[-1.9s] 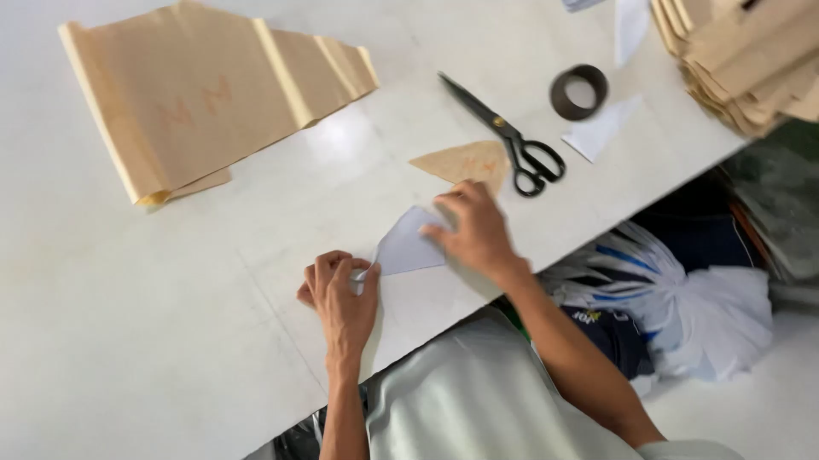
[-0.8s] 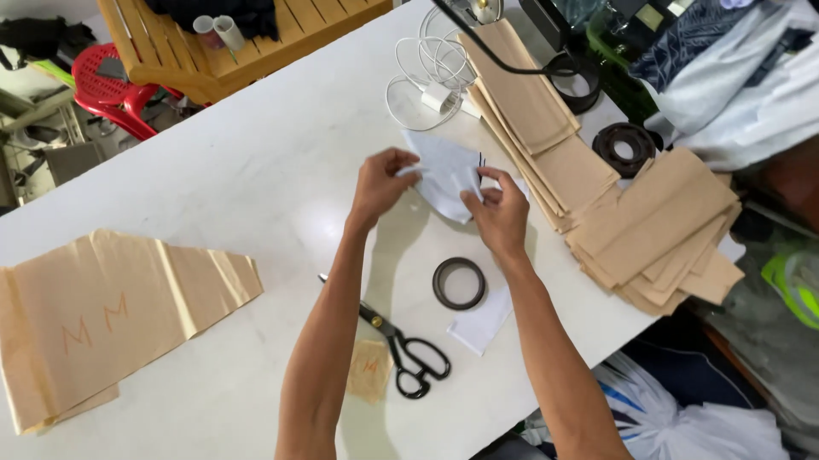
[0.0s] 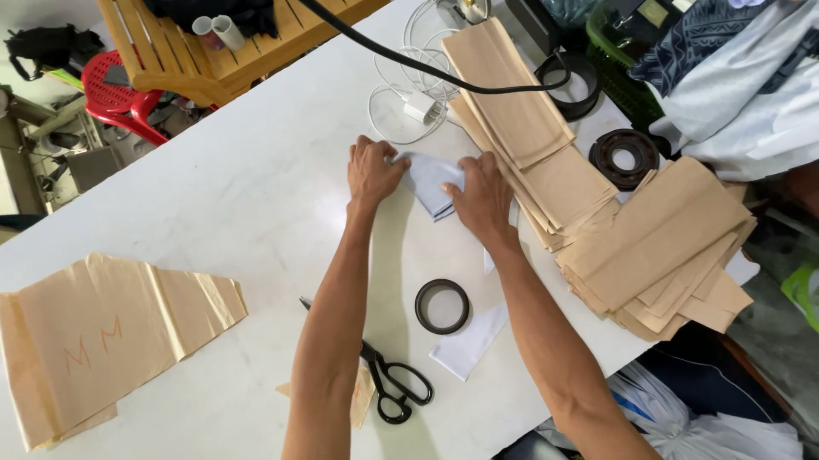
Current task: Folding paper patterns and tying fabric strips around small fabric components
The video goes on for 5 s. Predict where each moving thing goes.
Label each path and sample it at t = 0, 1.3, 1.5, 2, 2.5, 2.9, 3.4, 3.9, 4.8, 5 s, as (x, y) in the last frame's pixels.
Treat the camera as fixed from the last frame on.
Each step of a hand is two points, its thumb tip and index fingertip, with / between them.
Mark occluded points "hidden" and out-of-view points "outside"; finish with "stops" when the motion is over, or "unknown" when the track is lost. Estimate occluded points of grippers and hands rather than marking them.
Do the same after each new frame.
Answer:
pale blue fabric piece: (433, 179) (286, 458) (285, 457) (286, 456) (285, 455) (286, 456) outside stops
stack of dark-edged pale blue fabric pieces: (438, 194) (295, 458) (294, 458) (293, 458) (292, 458) outside outside stops
black tailor's scissors: (370, 355) (370, 355) (370, 355) (370, 355) (370, 355) (370, 355) (370, 355) (354, 347) (348, 332) (348, 332)
small triangular brown paper pattern: (362, 394) (362, 394) (362, 394) (362, 394) (362, 394) (362, 394) (362, 394) (362, 394) (354, 397) (339, 384)
large tapered brown paper pattern marked MM: (102, 339) (102, 339) (102, 339) (102, 339) (102, 339) (102, 339) (102, 339) (102, 339) (140, 317) (142, 384)
left hand: (410, 163)/(394, 157) outside outside outside outside outside outside outside (80, 386)/(69, 383) outside/(108, 439)
right hand: (445, 188)/(461, 167) (303, 439)/(308, 437) (299, 442)/(307, 437) (301, 442)/(306, 437) (302, 442)/(306, 440) (308, 441)/(311, 440) outside (376, 384)/(370, 364) (374, 407)/(386, 394) (358, 393)/(371, 374)

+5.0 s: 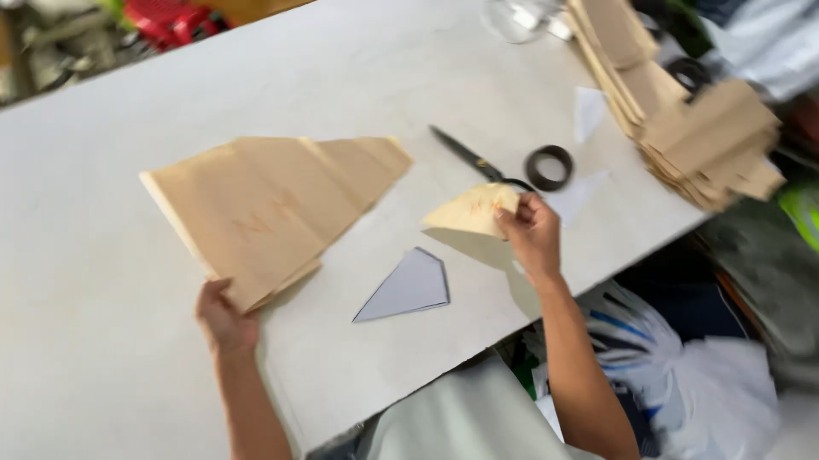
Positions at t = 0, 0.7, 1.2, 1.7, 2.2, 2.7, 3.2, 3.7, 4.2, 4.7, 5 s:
small triangular brown paper pattern: (473, 211) (319, 237) (321, 215) (344, 206) (340, 230) (433, 187) (356, 209) (301, 262) (293, 271) (313, 284) (313, 281)
large tapered brown paper pattern marked MM: (269, 211) (288, 254) (282, 239) (310, 216) (290, 263) (309, 228) (315, 245) (307, 240) (312, 237) (327, 248) (322, 248)
left hand: (230, 277)/(227, 261) (185, 356)/(154, 348) (290, 334)/(224, 344) (264, 334)/(259, 331) (186, 396)/(200, 390) (384, 228)/(378, 217) (303, 267)/(247, 273) (268, 287)/(247, 282) (277, 277)/(262, 280) (290, 279)/(266, 275) (280, 255)/(279, 255)
right hand: (498, 212)/(507, 200) (333, 222)/(338, 218) (343, 201)/(347, 195) (361, 190)/(367, 184) (355, 205)/(362, 203) (457, 177)/(462, 177) (382, 190)/(383, 181) (337, 279)/(338, 279) (318, 305)/(300, 299) (380, 208)/(402, 190) (339, 214)/(339, 210)

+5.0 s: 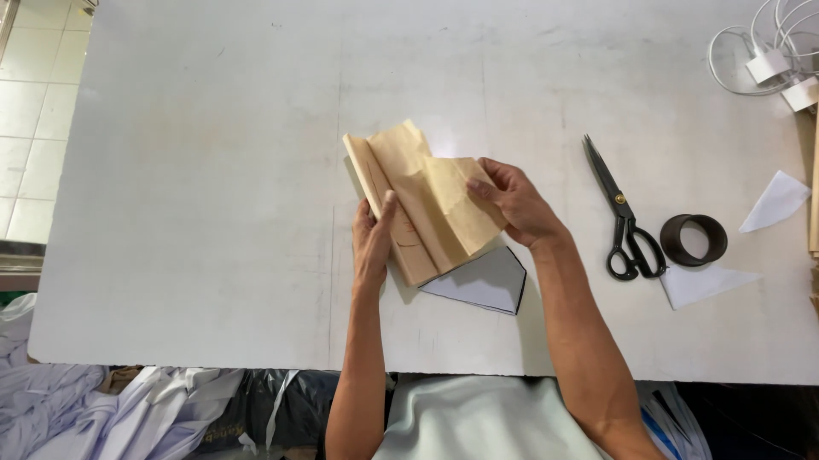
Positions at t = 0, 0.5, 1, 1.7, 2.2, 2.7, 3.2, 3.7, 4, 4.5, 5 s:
large tapered brown paper pattern marked MM: (422, 204) (413, 216) (412, 210) (465, 187) (458, 206) (508, 218) (569, 234) (566, 279) (580, 265) (610, 254) (386, 279)
long curved brown paper pattern marked MM: hidden hidden hidden hidden outside outside outside outside outside outside (558, 161)
left hand: (390, 193)/(386, 191) (362, 196)/(401, 189) (331, 197)/(412, 184) (404, 252)/(393, 229) (447, 234)/(443, 236) (507, 248)/(497, 242) (580, 262)/(564, 248) (582, 301)/(560, 290) (593, 288)/(573, 281) (621, 280)/(597, 269) (401, 300)/(391, 287)
right hand: (464, 182)/(463, 178) (407, 231)/(405, 199) (432, 224)/(438, 189) (463, 217)/(474, 200) (464, 245)/(473, 217) (598, 269)/(610, 241) outside outside outside outside/(777, 282) (543, 250)/(558, 212)

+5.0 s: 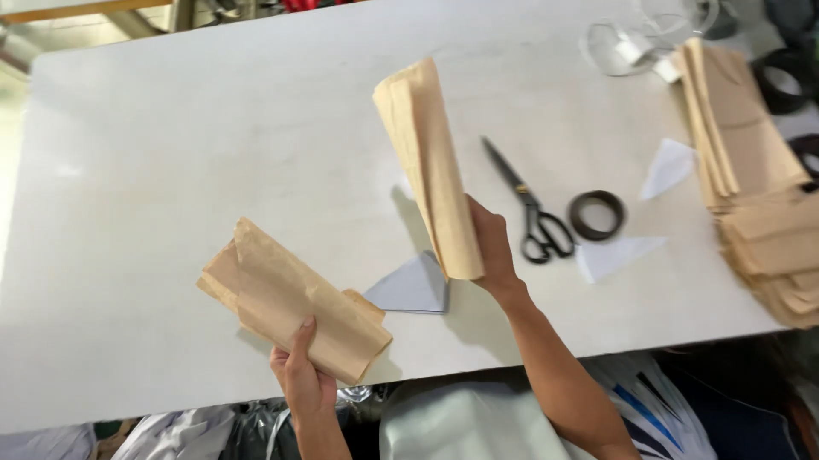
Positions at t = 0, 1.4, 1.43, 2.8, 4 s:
large tapered brown paper pattern marked MM: (294, 300) (185, 320) (188, 320) (171, 322) (238, 227)
long curved brown paper pattern marked MM: (433, 166) (310, 197) (312, 199) (313, 196) (385, 175)
left hand: (309, 319)/(304, 308) (186, 333)/(186, 330) (188, 332)/(187, 329) (173, 336)/(172, 330) (253, 252)/(250, 261)
right hand: (438, 250)/(445, 212) (324, 234)/(335, 197) (326, 234)/(342, 191) (370, 179)/(396, 157) (487, 73)/(503, 125)

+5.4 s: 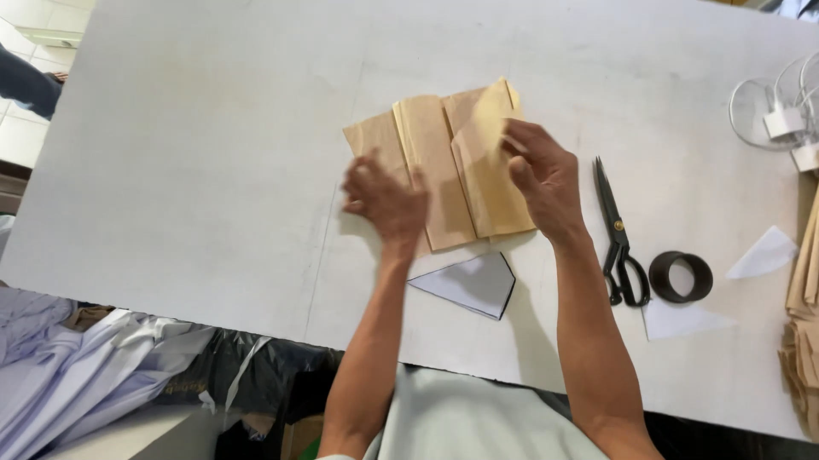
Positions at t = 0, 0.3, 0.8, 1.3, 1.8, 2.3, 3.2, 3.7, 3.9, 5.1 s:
large tapered brown paper pattern marked MM: (433, 172) (433, 172) (415, 186) (395, 190) (390, 159) (394, 160) hidden hidden hidden (398, 140)
long curved brown paper pattern marked MM: (461, 166) (452, 173) (439, 180) (417, 187) (412, 188) (413, 186) (445, 175) (450, 175) (446, 174) (397, 180)
left hand: (417, 176)/(375, 152) (403, 194)/(381, 195) (361, 200)/(347, 181) (349, 204)/(312, 178) (344, 200)/(337, 204) (358, 201)/(351, 205) (415, 184)/(385, 173) (428, 171)/(416, 166) (424, 176)/(405, 162) (393, 180)/(389, 175)
right hand: (511, 162)/(499, 127) (541, 159)/(565, 144) (507, 166)/(515, 158) (460, 188)/(478, 170) (445, 177)/(481, 165) (462, 180)/(482, 170) (488, 170)/(485, 172) (509, 166)/(526, 159) (473, 166)/(494, 167) (429, 206)/(448, 167)

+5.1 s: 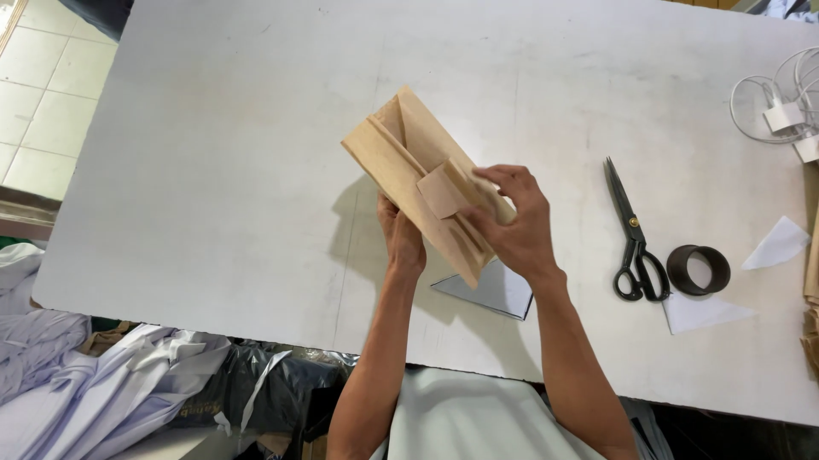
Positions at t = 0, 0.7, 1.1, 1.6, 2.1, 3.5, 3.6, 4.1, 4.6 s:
large tapered brown paper pattern marked MM: (422, 147) (444, 165) (441, 184) (452, 185) (463, 178) hidden hidden hidden hidden
long curved brown paper pattern marked MM: (422, 185) (421, 203) (404, 221) (411, 213) (425, 202) (435, 207) (454, 203) (471, 190) (458, 230)
left hand: (415, 187)/(410, 182) (405, 197)/(414, 190) (358, 220)/(374, 210) (371, 213)/(392, 197) (342, 220)/(377, 198) (373, 201)/(390, 217) (393, 218)/(407, 195) (529, 267)/(466, 193) (461, 237)/(453, 214)
right hand: (460, 209)/(475, 170) (464, 210)/(462, 192) (498, 185)/(477, 190) (471, 211)/(479, 193) (476, 215)/(487, 197) (454, 225)/(468, 193) (448, 220)/(464, 190) (507, 203)/(475, 182) (480, 208)/(462, 222)

